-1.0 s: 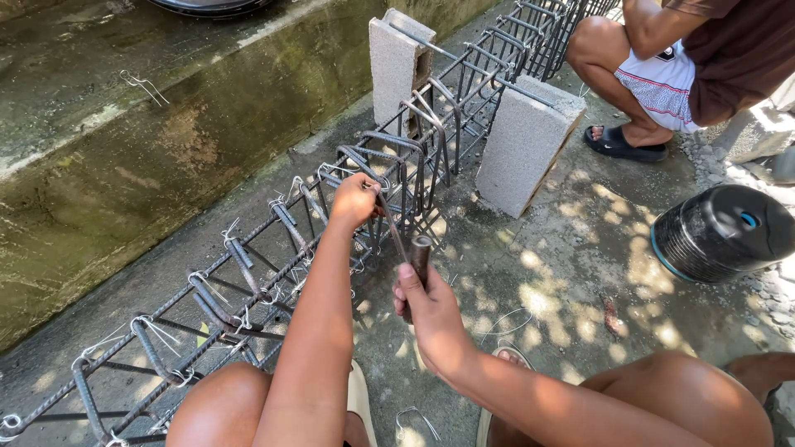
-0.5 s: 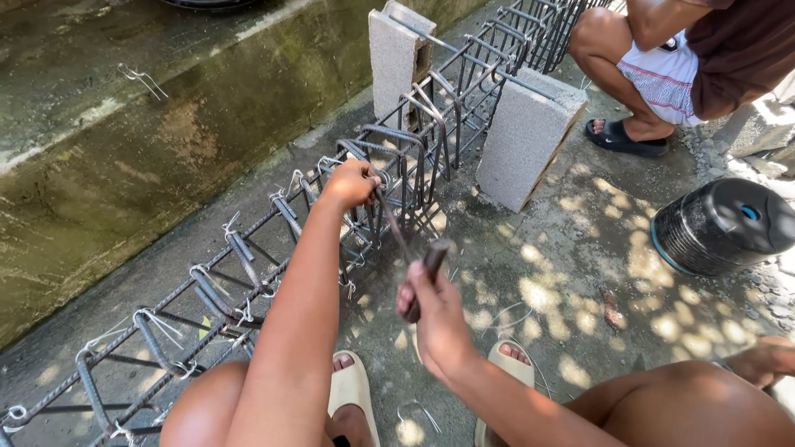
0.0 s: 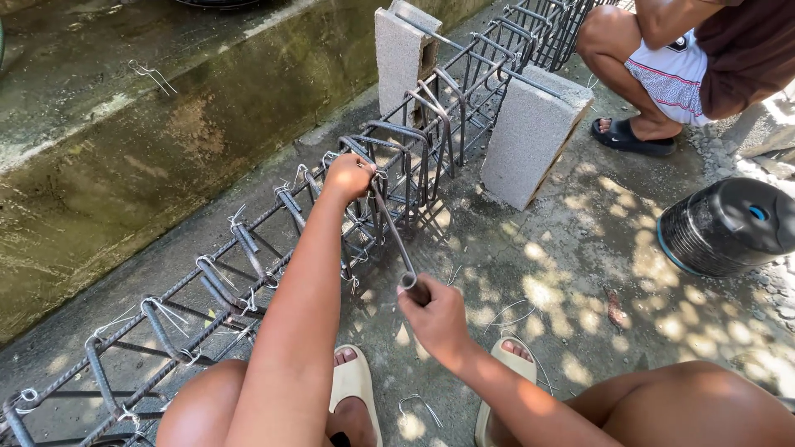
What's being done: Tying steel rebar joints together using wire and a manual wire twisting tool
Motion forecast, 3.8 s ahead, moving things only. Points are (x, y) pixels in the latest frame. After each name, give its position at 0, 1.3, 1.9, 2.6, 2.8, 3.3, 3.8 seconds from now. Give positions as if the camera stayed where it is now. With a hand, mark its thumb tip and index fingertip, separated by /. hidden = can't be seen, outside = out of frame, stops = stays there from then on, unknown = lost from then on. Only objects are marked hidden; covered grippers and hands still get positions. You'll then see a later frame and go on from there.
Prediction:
T-handled metal wire twisting tool: (406, 261) (391, 267) (409, 256) (385, 266) (390, 259) (418, 238) (414, 245)
left hand: (372, 169)/(371, 175) (363, 188)/(372, 191) (369, 184)/(376, 187) (374, 172)/(379, 176) stops
right hand: (399, 294)/(402, 302) (382, 296)/(382, 300) (424, 258)/(418, 262) (367, 304)/(374, 297) (377, 302)/(383, 294) (415, 264)/(418, 272) (409, 281)/(418, 279)

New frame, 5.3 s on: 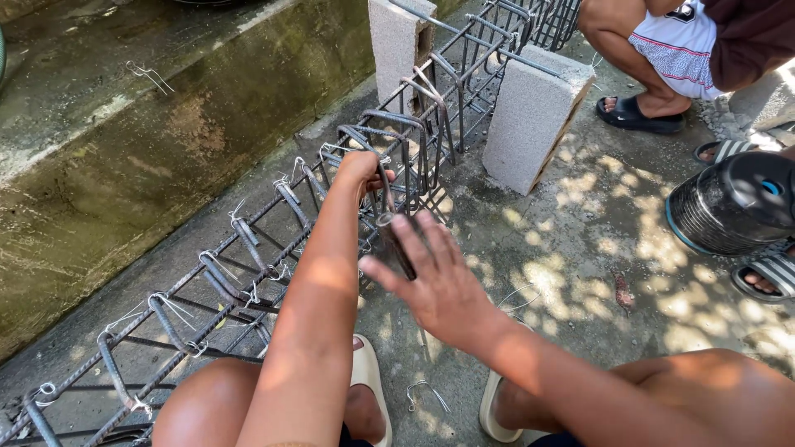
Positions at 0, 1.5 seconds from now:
T-handled metal wire twisting tool: (393, 223) (411, 208)
right hand: (415, 272)/(369, 255) (443, 257)/(442, 247)

